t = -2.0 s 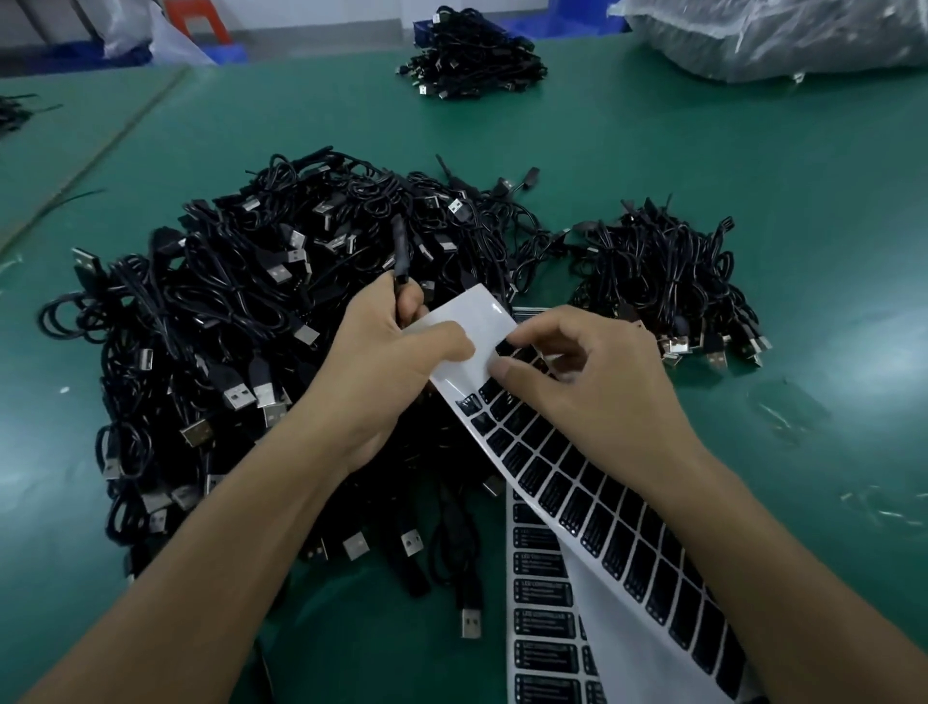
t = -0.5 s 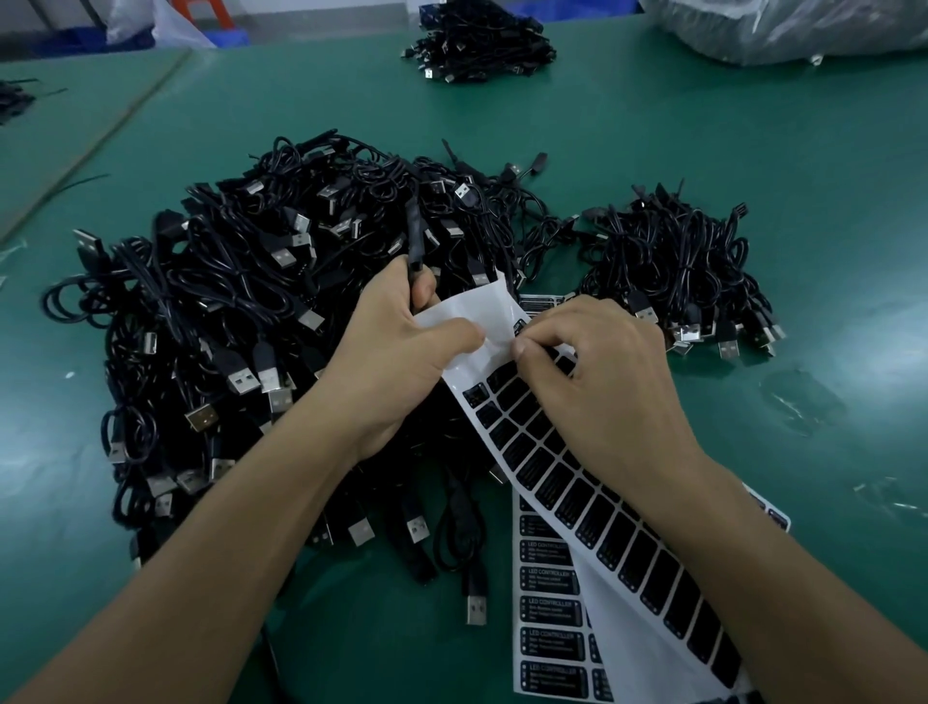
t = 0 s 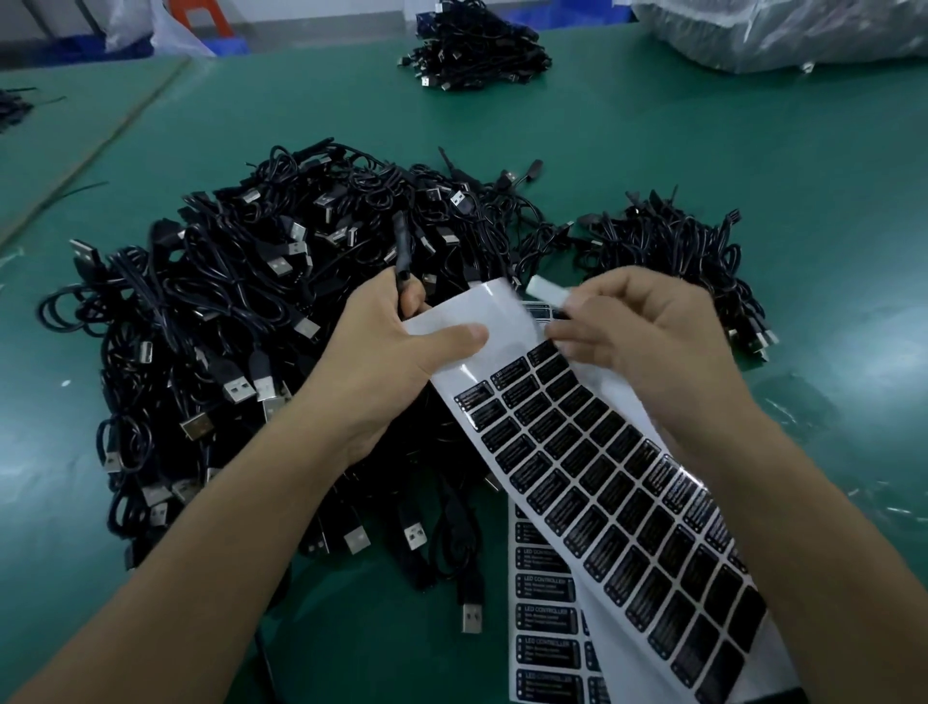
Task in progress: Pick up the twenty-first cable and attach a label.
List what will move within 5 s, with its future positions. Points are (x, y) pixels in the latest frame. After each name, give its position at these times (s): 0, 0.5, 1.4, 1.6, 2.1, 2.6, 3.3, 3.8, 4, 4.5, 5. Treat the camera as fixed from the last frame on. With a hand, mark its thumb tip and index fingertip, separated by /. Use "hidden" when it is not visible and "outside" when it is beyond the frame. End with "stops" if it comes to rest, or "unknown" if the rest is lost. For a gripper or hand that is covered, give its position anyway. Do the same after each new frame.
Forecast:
sheet of black labels: (597, 479) (598, 501) (573, 478) stops
black USB cable: (403, 253) (389, 252) (446, 280) (422, 279) (442, 277) (454, 276) (528, 307) (523, 299) (522, 307) (519, 315) (521, 318)
small black label: (548, 292) (565, 307) (515, 314) (499, 328) (512, 334) (522, 344) (550, 293) (563, 279) (551, 290) (538, 295) (532, 303)
left hand: (486, 328)/(407, 308) (472, 294)/(403, 304) (472, 306)/(494, 324) (497, 326)/(457, 333) (507, 354)/(453, 335) (515, 377)/(454, 344) (516, 328)/(541, 354) (519, 316)/(538, 332) (505, 325)/(537, 351) (510, 333)/(544, 365) (514, 338)/(548, 361)
right hand: (565, 307)/(561, 315) (571, 311)/(563, 332) (555, 310)/(552, 326) (521, 333)/(521, 343) (539, 312)/(538, 327) (518, 346)/(524, 352) (564, 299)/(553, 298) (577, 287)/(568, 286) (565, 295)/(550, 294) (551, 301)/(538, 303) (538, 304)/(533, 310)

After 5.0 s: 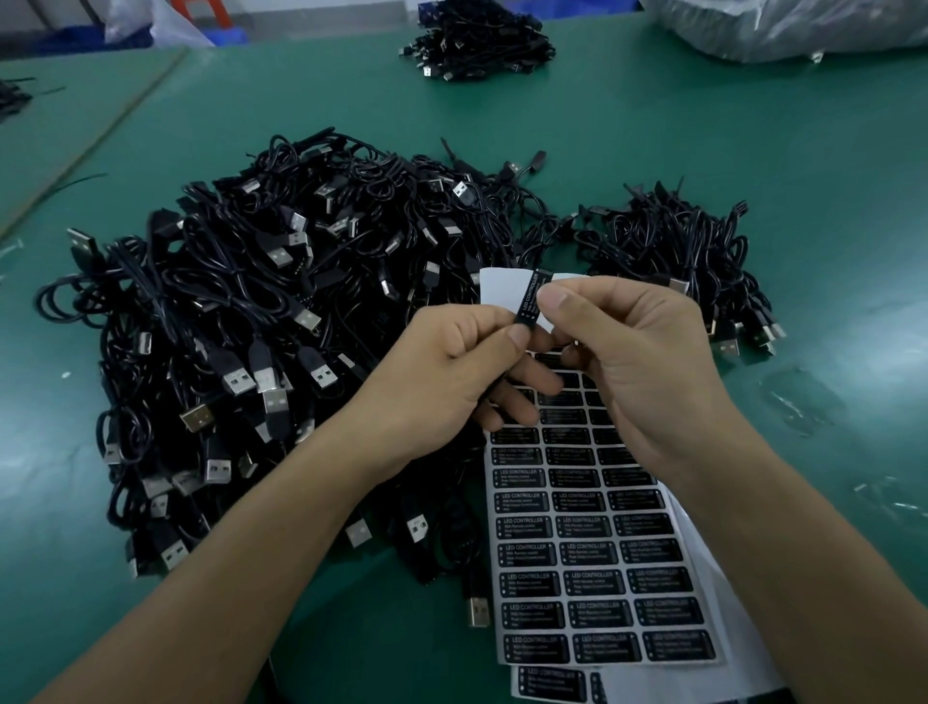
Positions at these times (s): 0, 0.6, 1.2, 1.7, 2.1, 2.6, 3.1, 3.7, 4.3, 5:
left hand: (517, 331)/(552, 354) (526, 331)/(547, 342) (531, 331)/(546, 342) stops

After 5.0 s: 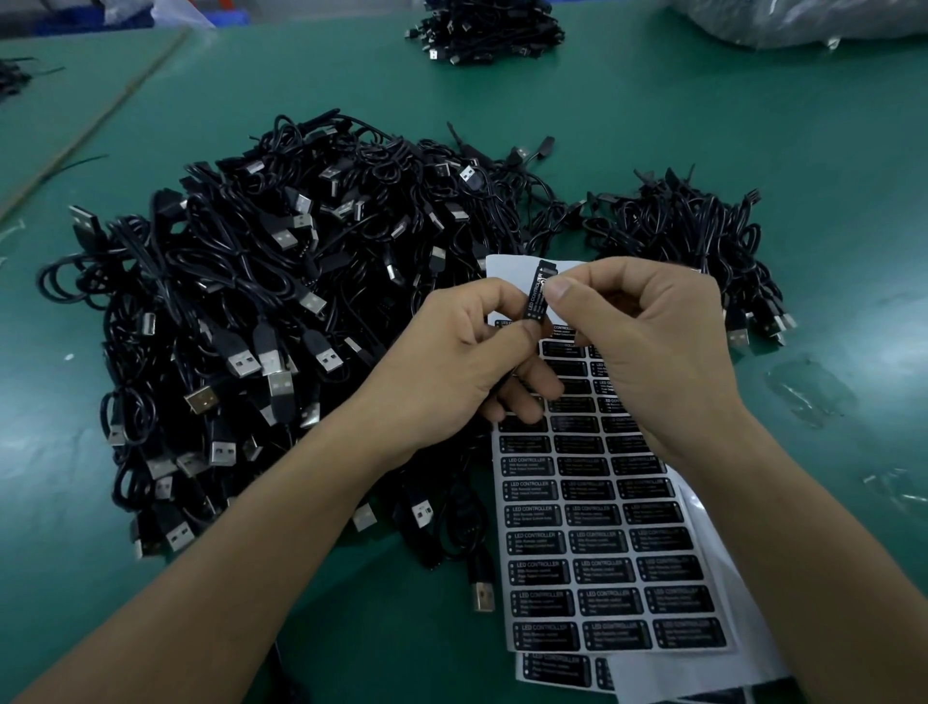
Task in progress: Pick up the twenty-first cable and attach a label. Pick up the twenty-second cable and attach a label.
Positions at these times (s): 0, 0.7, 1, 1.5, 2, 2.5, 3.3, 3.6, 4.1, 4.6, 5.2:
black USB cable: (532, 312) (533, 314) (536, 314) (535, 314) (543, 311) (492, 259) (557, 329) (712, 216) (712, 234) stops
small black label: (539, 292) (539, 292) (542, 291) (542, 278) (548, 297) (495, 251) hidden hidden hidden hidden hidden
black USB cable: hidden hidden hidden hidden hidden hidden hidden hidden hidden (456, 270) (461, 215)
left hand: (538, 322)/(544, 333) (539, 325)/(539, 335) (541, 326)/(540, 334) (539, 325)/(539, 334) (543, 321)/(550, 348) (504, 276)/(512, 284) (328, 170)/(390, 195) (353, 191)/(378, 206) (343, 192)/(380, 216) (432, 197)/(453, 217) (441, 210)/(447, 224)
right hand: (544, 279)/(548, 294) (547, 281)/(547, 296) (549, 283)/(548, 296) (539, 281)/(555, 292) (545, 282)/(547, 294) (522, 282)/(515, 282) (554, 251)/(549, 259) (706, 146)/(701, 162) (412, 317)/(440, 331) (451, 278)/(455, 268) (516, 185)/(513, 204)

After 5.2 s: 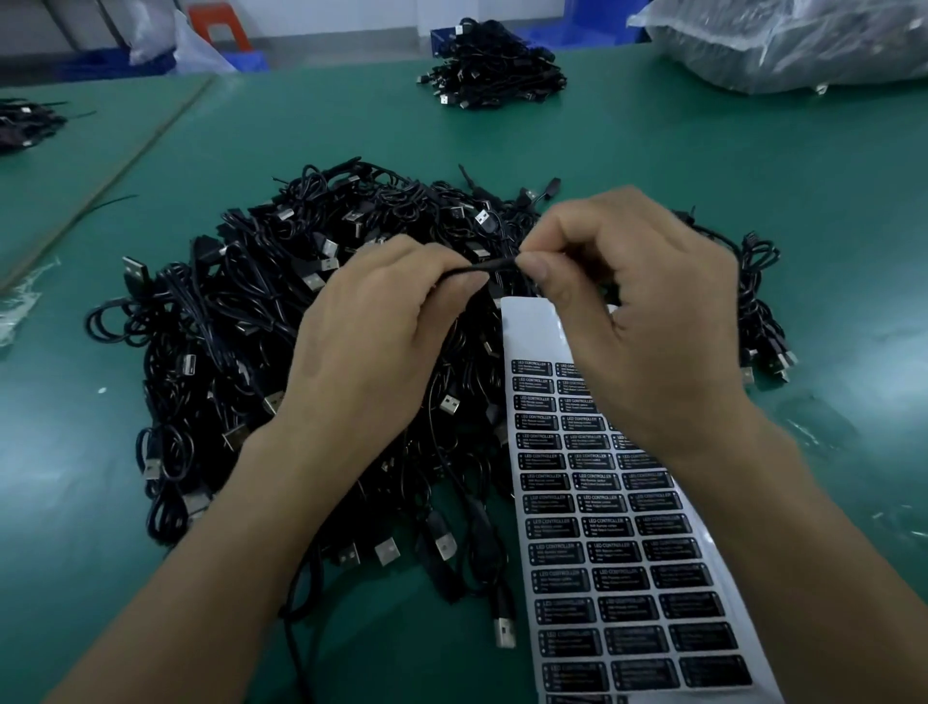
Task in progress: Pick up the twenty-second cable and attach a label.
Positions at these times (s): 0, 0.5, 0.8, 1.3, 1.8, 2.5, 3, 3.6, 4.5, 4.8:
black USB cable: (486, 267) (557, 289) (537, 337) (472, 298) (468, 299) (462, 295) (456, 298) (444, 280) (457, 290) (519, 303)
small black label: (531, 367) (531, 367) (531, 367) (531, 367) (526, 371) (532, 375) (598, 342) (520, 339) (556, 334) (591, 278)
left hand: (467, 263)/(470, 272) (528, 268)/(477, 312) (553, 338)/(535, 381) (502, 359)/(466, 354) (501, 381)/(459, 352) (516, 384)/(461, 349) (496, 383)/(452, 353) (515, 342)/(452, 331) (452, 266)/(479, 350) (497, 316)/(527, 344)
right hand: (540, 244)/(536, 260) (595, 284)/(592, 281) (552, 347)/(551, 319) (556, 343)/(546, 340) (524, 374)/(527, 382) (526, 364)/(521, 371) (599, 331)/(591, 348) (515, 370)/(514, 359) (556, 332)/(559, 333) (580, 312)/(596, 280)

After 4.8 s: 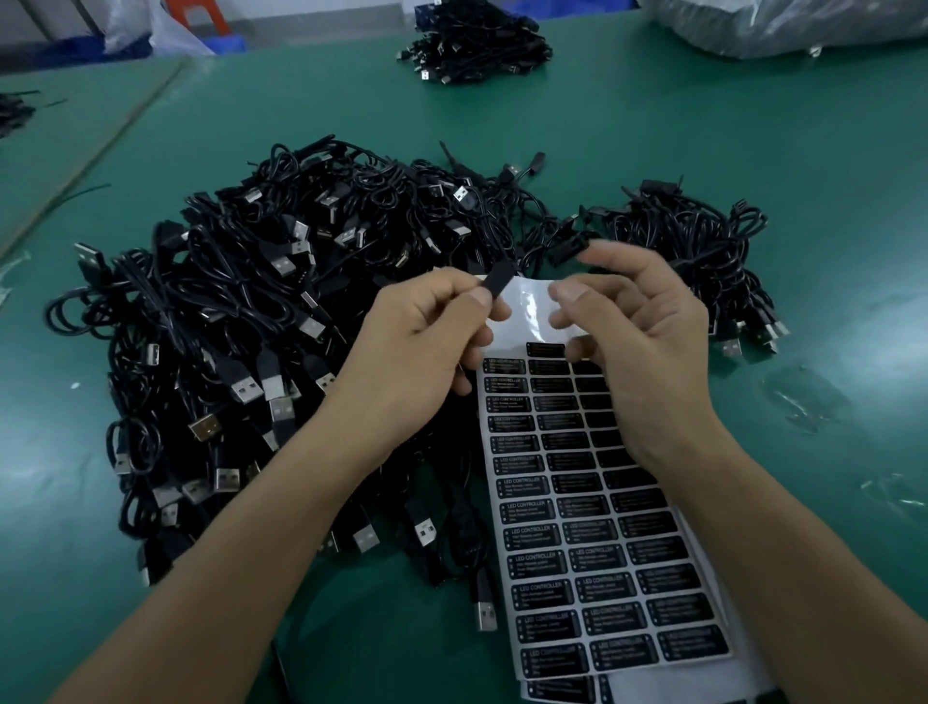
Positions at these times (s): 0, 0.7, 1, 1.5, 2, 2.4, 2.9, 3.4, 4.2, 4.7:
black USB cable: (496, 280) (508, 306) (506, 311) (505, 313) (507, 317) (506, 321) (508, 328) stops
small black label: (567, 250) (563, 264) (517, 308) stops
left hand: (474, 294)/(505, 322) (494, 326)/(510, 330) (496, 327)/(509, 331) (514, 349)/(512, 334) (522, 349)/(518, 327) (526, 351)/(517, 329) (527, 353)/(517, 332) stops
right hand: (560, 287)/(575, 253) (560, 281)/(567, 265) (525, 310)/(516, 313) (522, 312)/(522, 311) (523, 313)/(518, 320) (520, 311)/(519, 317) (516, 312)/(518, 321) (517, 312)/(517, 318) (519, 316)/(522, 319) (513, 318)/(525, 316)

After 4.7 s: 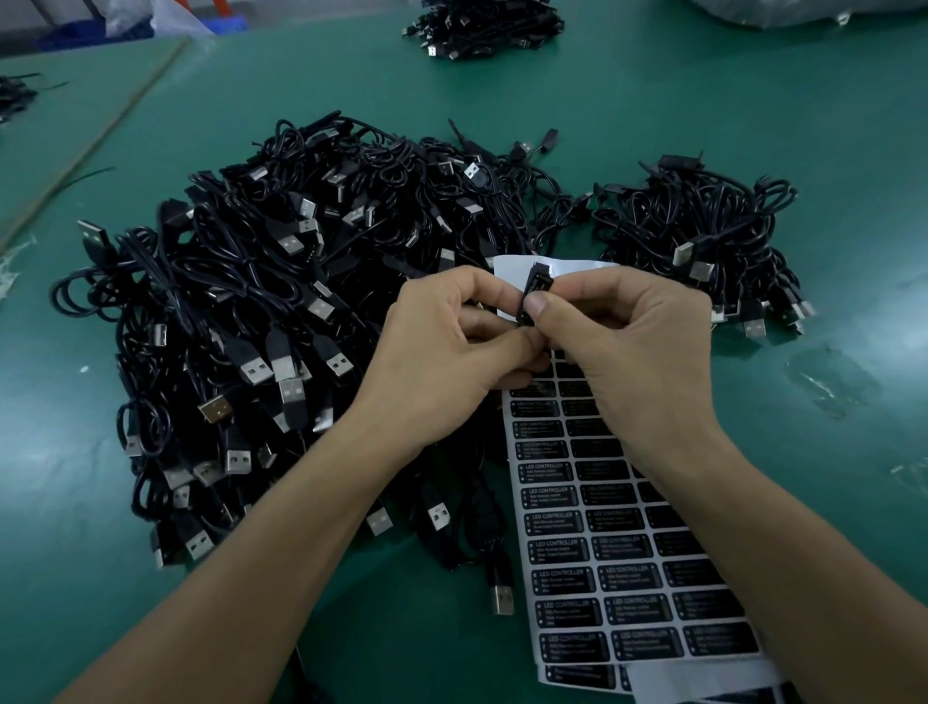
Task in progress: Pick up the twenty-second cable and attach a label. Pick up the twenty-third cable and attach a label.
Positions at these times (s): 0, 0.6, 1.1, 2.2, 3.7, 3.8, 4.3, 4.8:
black USB cable: (525, 312) (526, 314) (536, 314) (503, 313) hidden hidden (715, 204) (715, 204)
small black label: (536, 286) (536, 284) (562, 284) (492, 228) hidden hidden hidden hidden
left hand: (546, 332)/(532, 317) (545, 335)/(528, 320) (550, 336)/(531, 330) (504, 242)/(491, 292) (418, 278)/(454, 267) (414, 274)/(451, 266) (414, 268)/(449, 260) (483, 234)/(498, 277)
right hand: (528, 295)/(541, 293) (523, 299)/(576, 271) (531, 281)/(544, 316) (453, 413)/(482, 388) (682, 124)/(706, 122) (599, 141)/(604, 169) (425, 459)/(465, 429) (523, 257)/(531, 271)

